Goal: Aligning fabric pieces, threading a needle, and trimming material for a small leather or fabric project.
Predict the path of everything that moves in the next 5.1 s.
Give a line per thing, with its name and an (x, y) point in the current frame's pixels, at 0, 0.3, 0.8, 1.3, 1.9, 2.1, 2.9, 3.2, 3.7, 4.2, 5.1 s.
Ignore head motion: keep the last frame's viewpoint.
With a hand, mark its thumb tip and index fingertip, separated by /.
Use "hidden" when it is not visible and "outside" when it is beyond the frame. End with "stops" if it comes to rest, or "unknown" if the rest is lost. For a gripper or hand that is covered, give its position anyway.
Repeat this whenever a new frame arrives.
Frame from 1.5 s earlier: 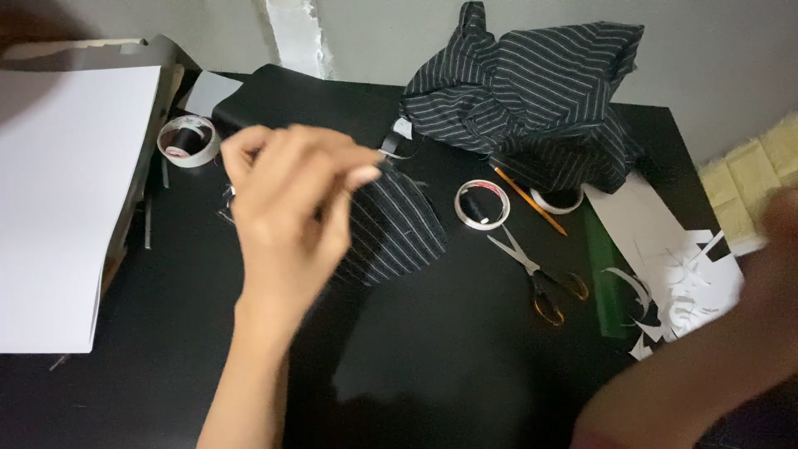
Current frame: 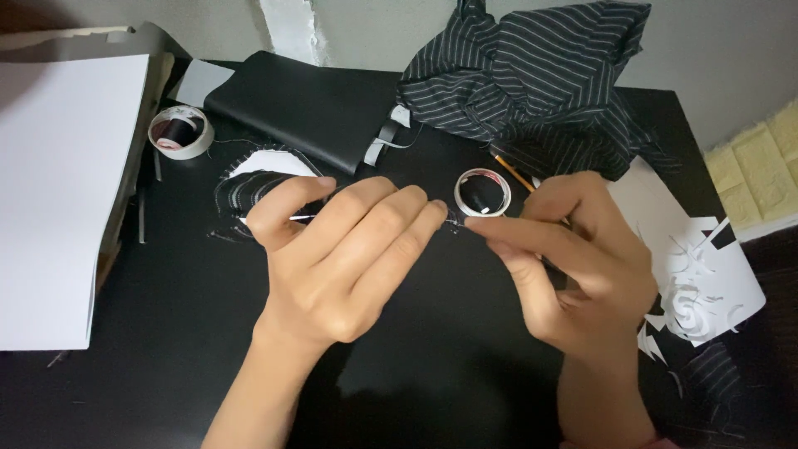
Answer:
black pinstriped fabric piece: (256, 200) (269, 206) (298, 210) (262, 211) (426, 262) (433, 263) (414, 341) (420, 360) (412, 360) (399, 270) (358, 271)
sewing needle with thread: (459, 224) (461, 225) (478, 224) (464, 229) (475, 237) (475, 235) (468, 259) (468, 268) (466, 256) (424, 212) hidden
left hand: (413, 200)/(433, 209) (409, 195)/(433, 211) (401, 197)/(433, 211) (426, 199)/(436, 219) (407, 204)/(444, 227) (419, 210)/(445, 231) (460, 268)/(457, 260) (466, 278)/(462, 277) (459, 269)/(450, 273) (422, 215)/(423, 211) (365, 183)/(364, 195)
right hand: (492, 216)/(476, 218) (493, 218)/(478, 219) (499, 224)/(498, 220) (514, 199)/(474, 224) (530, 204)/(490, 224) (526, 206)/(490, 219) (511, 204)/(468, 244) (512, 213)/(470, 257) (466, 257)/(464, 197) (426, 265)/(436, 169) (562, 126)/(582, 83)

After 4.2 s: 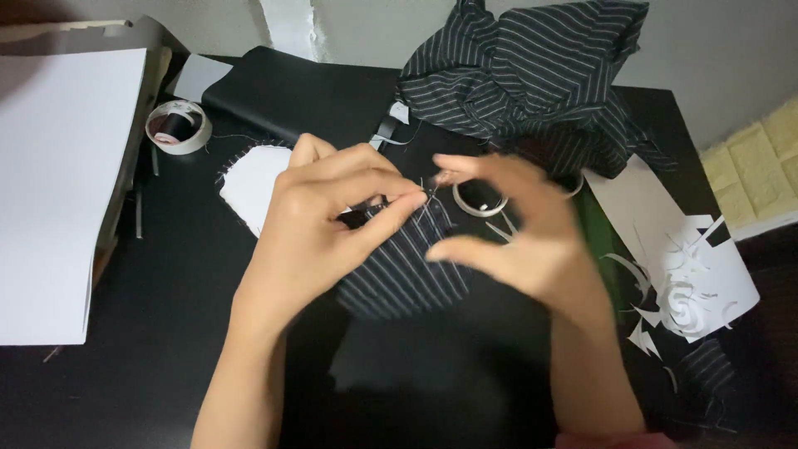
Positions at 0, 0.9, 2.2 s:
black pinstriped fabric piece: (401, 259) (360, 262) (397, 244)
left hand: (425, 205)/(425, 202) (368, 174)/(366, 186) (405, 173)/(398, 172)
right hand: (428, 256)/(438, 161) (562, 120)/(582, 77) (575, 233)/(548, 205)

